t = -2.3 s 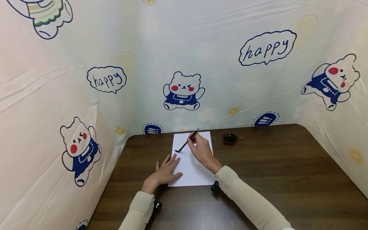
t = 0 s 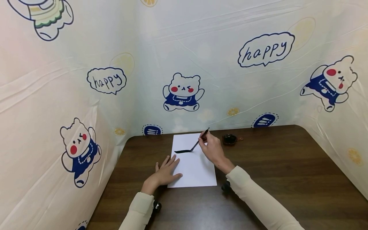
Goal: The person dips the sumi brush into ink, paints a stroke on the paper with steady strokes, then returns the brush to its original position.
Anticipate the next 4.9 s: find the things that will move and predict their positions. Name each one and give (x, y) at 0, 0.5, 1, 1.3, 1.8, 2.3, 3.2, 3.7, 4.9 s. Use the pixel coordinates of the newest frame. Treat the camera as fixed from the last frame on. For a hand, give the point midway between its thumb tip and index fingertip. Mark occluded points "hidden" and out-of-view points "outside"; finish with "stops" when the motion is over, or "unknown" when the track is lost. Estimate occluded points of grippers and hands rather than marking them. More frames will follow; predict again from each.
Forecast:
black sumi brush: (200, 140) (203, 140) (206, 139) (209, 138) (212, 138) (215, 137) (219, 137) (219, 137) (225, 134)
right hand: (195, 138) (197, 138) (201, 137) (203, 137) (207, 136) (209, 136) (213, 136) (214, 136) (220, 132)

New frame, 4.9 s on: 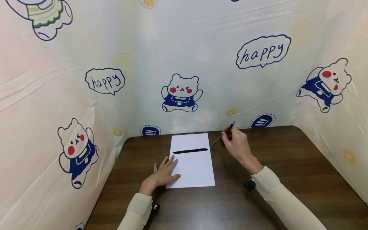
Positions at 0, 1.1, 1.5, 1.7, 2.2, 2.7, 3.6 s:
black sumi brush: (223, 134) (243, 128) (245, 127) (247, 126) (248, 128) (243, 134) (240, 150)
right hand: (218, 132) (239, 125) (243, 125) (243, 124) (242, 126) (237, 134) (234, 149)

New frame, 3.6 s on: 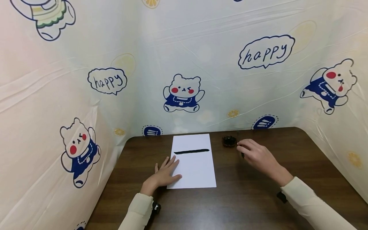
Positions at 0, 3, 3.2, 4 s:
black sumi brush: (241, 151) hidden (242, 159) (243, 159)

